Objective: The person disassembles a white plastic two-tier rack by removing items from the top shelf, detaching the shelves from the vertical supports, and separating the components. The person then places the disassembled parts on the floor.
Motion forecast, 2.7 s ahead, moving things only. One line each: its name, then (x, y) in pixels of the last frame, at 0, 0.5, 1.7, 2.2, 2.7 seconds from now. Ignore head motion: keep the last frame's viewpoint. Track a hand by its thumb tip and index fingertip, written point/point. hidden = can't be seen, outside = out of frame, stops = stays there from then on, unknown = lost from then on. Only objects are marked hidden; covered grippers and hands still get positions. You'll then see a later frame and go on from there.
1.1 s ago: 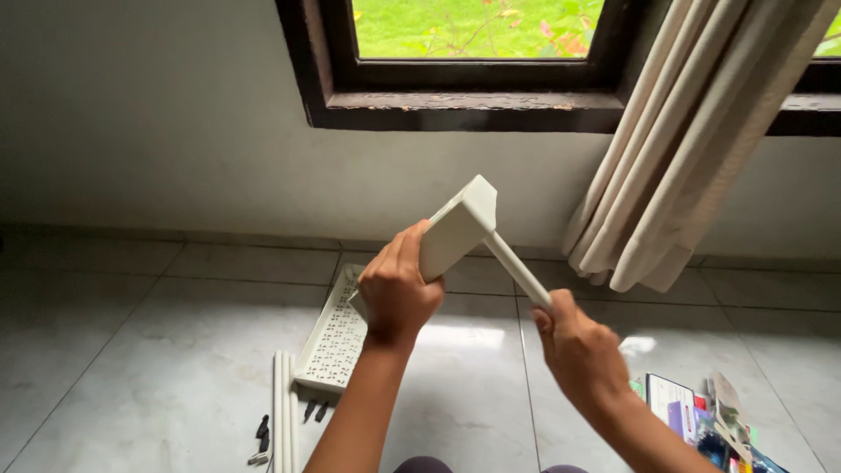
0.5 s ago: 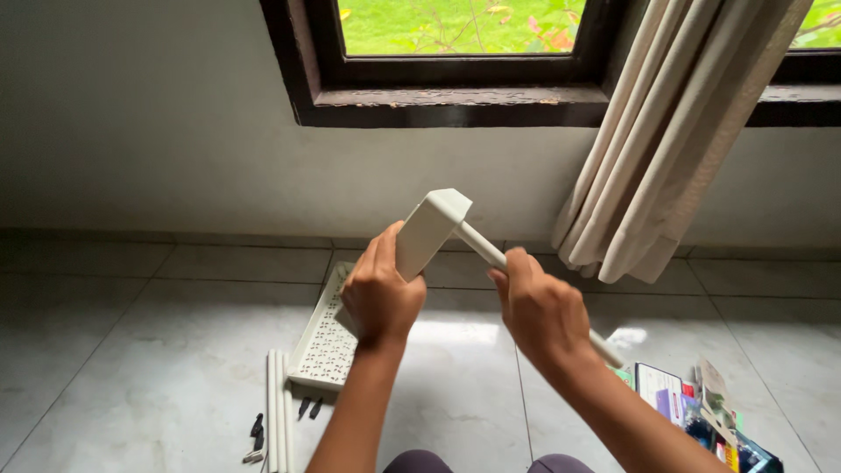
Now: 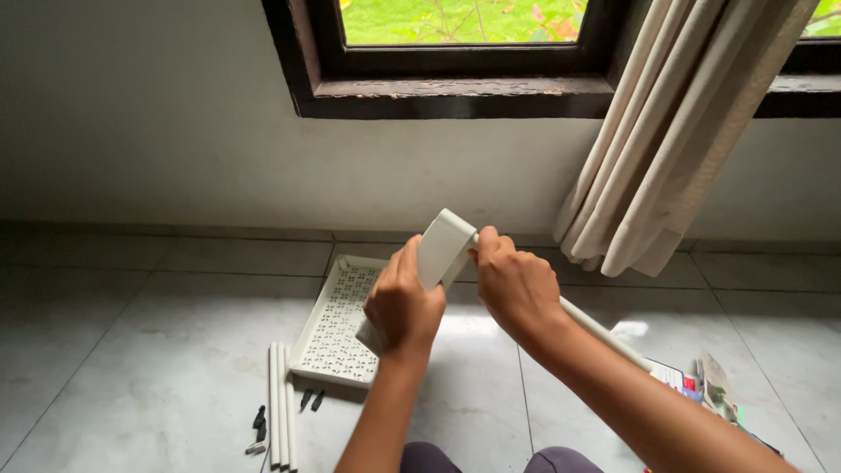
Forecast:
white perforated plastic tray: (424, 279) (428, 286) (433, 324) (426, 311) (488, 341)
white plastic support tube: (564, 305) (551, 306) (522, 321) (500, 311) (433, 286)
left hand: (429, 277)/(417, 242) (425, 282)/(416, 250) (422, 313)/(403, 275) (409, 323)/(380, 295) (438, 351)/(420, 343)
right hand: (468, 248)/(495, 256) (476, 264)/(489, 278) (455, 294)/(480, 311) (492, 300)/(515, 326) (521, 323)/(553, 295)

